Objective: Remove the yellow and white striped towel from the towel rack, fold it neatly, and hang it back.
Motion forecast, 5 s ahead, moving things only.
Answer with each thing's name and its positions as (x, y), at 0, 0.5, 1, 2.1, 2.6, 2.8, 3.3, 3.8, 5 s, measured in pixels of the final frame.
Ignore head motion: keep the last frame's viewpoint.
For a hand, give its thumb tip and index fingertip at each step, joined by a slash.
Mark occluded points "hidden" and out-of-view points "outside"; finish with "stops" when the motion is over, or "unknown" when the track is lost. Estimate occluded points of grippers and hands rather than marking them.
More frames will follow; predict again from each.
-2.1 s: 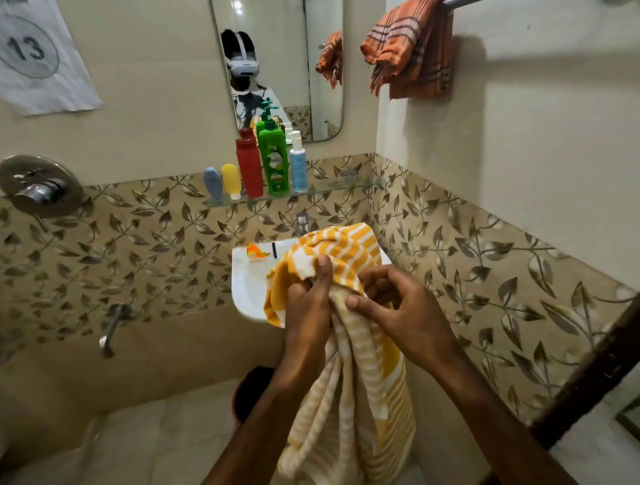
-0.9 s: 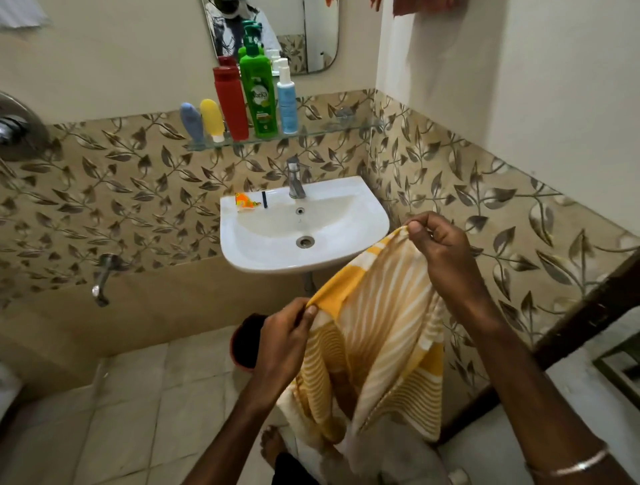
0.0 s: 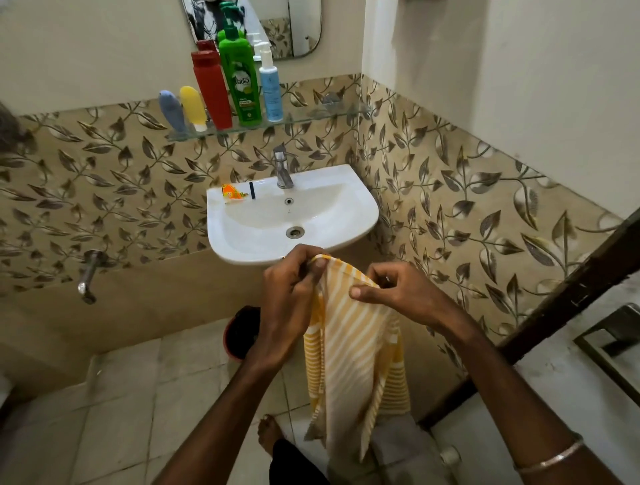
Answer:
yellow and white striped towel: (352, 350) (333, 356) (343, 413) (347, 449) (316, 420) (314, 408) (324, 429) (328, 413) (328, 409)
left hand: (320, 259)/(327, 261) (270, 269)/(278, 262) (344, 359)/(332, 364) (315, 411)/(321, 399) (264, 386)/(271, 387) (259, 381)/(266, 382) (303, 379)/(305, 376) (312, 365)/(303, 381) (319, 366)/(314, 381)
right hand: (350, 293)/(372, 298) (357, 307)/(368, 313) (331, 358)/(331, 349) (328, 406)/(326, 407) (387, 391)/(387, 397) (391, 369)/(388, 375) (311, 379)/(295, 344) (324, 340)/(325, 340) (332, 358)/(338, 359)

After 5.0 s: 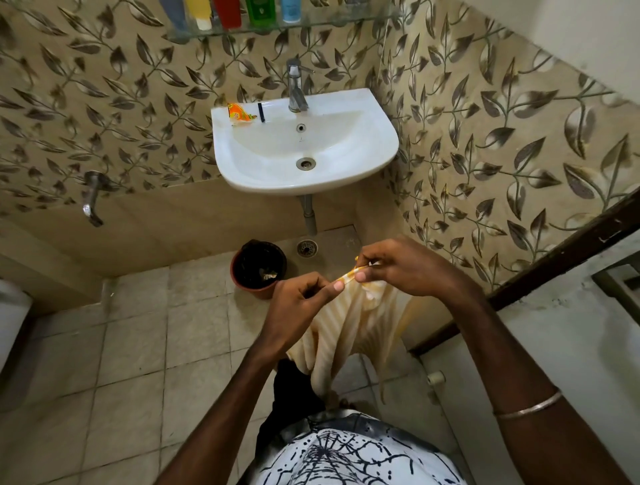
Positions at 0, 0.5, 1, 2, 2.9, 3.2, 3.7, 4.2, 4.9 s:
yellow and white striped towel: (348, 322) (368, 312) (351, 329) (360, 326) (363, 319) (353, 328) (350, 322) (349, 323) (345, 329)
left hand: (341, 283)/(334, 298) (333, 283)/(329, 293) (345, 275)/(344, 283) (364, 281)/(359, 282) (341, 281)/(337, 290) (352, 281)/(346, 286) (340, 282)/(336, 291) (339, 286)/(331, 295) (341, 288)/(334, 292)
right hand: (354, 278)/(360, 278) (399, 247)/(403, 248) (343, 283)/(353, 288) (357, 286)/(342, 275) (386, 260)/(370, 240) (352, 278)/(353, 277) (389, 258)/(380, 250) (369, 271)/(371, 272) (365, 279)/(366, 279)

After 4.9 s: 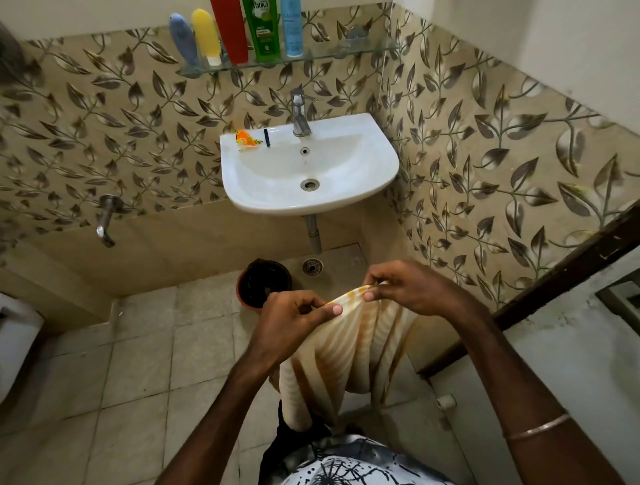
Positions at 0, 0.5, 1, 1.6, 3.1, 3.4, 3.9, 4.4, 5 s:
yellow and white striped towel: (345, 348) (336, 358) (341, 348) (332, 349) (311, 345) (315, 346) (330, 345) (322, 334) (317, 321)
left hand: (340, 306)/(333, 310) (346, 303)/(340, 306) (324, 304)/(320, 307) (318, 308)/(314, 310) (317, 287)/(326, 273) (326, 296)/(325, 274) (307, 275)/(320, 270) (297, 262)/(311, 257) (266, 244)/(281, 235)
right hand: (364, 298)/(365, 298) (346, 315)/(329, 297) (378, 277)/(375, 273) (355, 288)/(356, 286) (328, 282)/(337, 288) (325, 282)/(337, 291) (323, 303)/(335, 305) (351, 284)/(346, 280) (335, 311)/(345, 313)

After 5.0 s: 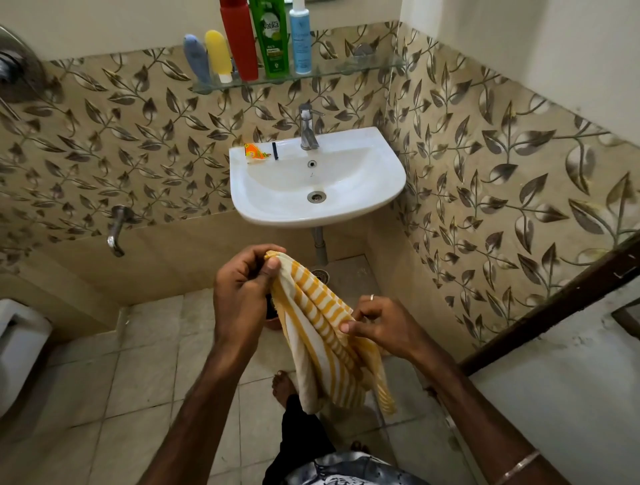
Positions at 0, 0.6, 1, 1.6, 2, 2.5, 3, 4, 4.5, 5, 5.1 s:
yellow and white striped towel: (322, 338) (318, 330) (315, 330) (355, 359) (351, 366) (320, 341) (357, 357) (311, 328) (305, 325) stops
left hand: (272, 260)/(287, 252) (258, 253)/(270, 245) (230, 253)/(241, 244) (347, 305)/(350, 297) (352, 305)/(349, 301) (301, 288)/(304, 282) (351, 318)/(355, 290) (289, 269)/(300, 259) (259, 252)/(266, 240) (247, 258)/(255, 248) (245, 260)/(253, 249)
right hand: (340, 328)/(350, 330) (368, 302)/(364, 299) (371, 299)/(361, 289) (361, 310)/(353, 298) (357, 314)/(353, 305) (365, 295)/(357, 287) (359, 305)/(347, 301) (371, 312)/(373, 325) (390, 352)/(397, 352) (418, 302)/(415, 295) (423, 299)/(417, 293)

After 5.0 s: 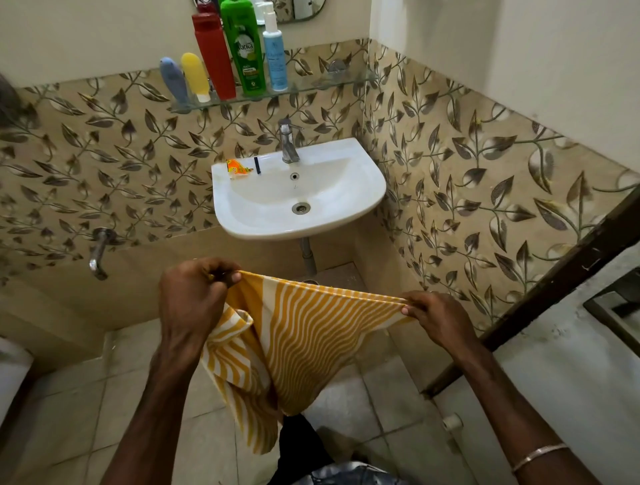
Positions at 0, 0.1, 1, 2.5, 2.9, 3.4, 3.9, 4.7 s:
yellow and white striped towel: (292, 340) (292, 339) (319, 370) (345, 365) (341, 371) (321, 352) (303, 331) (317, 323)
left hand: (231, 274)/(238, 263) (228, 276)/(236, 265) (273, 253)/(268, 274) (318, 288)/(321, 281) (336, 296)/(328, 278) (299, 286)/(307, 270) (256, 257)/(256, 242) (236, 274)/(236, 250)
right hand: (403, 306)/(400, 299) (407, 303)/(402, 297) (359, 339)/(347, 328) (332, 289)/(331, 294) (332, 289)/(336, 292) (331, 329)/(322, 287) (350, 356)/(363, 355) (411, 279)/(406, 260)

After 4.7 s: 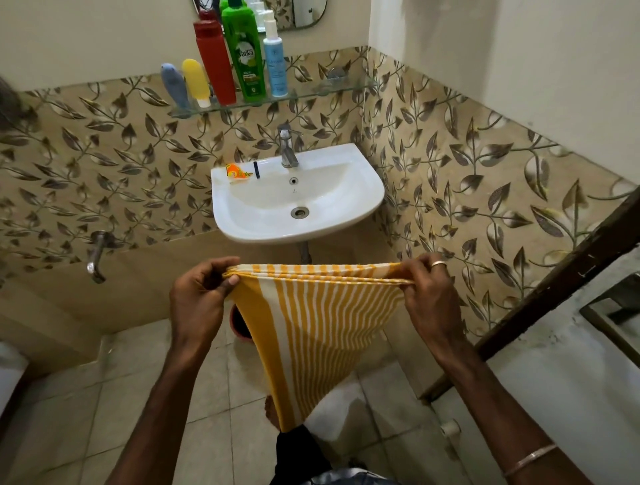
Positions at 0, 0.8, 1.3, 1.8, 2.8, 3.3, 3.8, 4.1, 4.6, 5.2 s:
yellow and white striped towel: (315, 328) (321, 334) (318, 341) (313, 354) (309, 341) (313, 324) (336, 331) (339, 348) (324, 334) (326, 301)
left hand: (234, 279)/(234, 255) (220, 275)/(221, 257) (223, 270)/(225, 252) (231, 276)/(233, 259) (227, 282)/(229, 264) (273, 300)/(276, 286) (323, 312)/(320, 294) (349, 314)/(329, 285) (306, 282)/(310, 263) (354, 255)/(323, 218)
right hand: (409, 285)/(404, 266) (391, 288)/(386, 272) (387, 342)/(340, 293) (390, 366)/(317, 321) (383, 350)/(324, 292) (343, 311)/(338, 245) (332, 292)/(347, 235) (337, 289)/(361, 242) (365, 277)/(360, 230) (322, 252)/(337, 227)

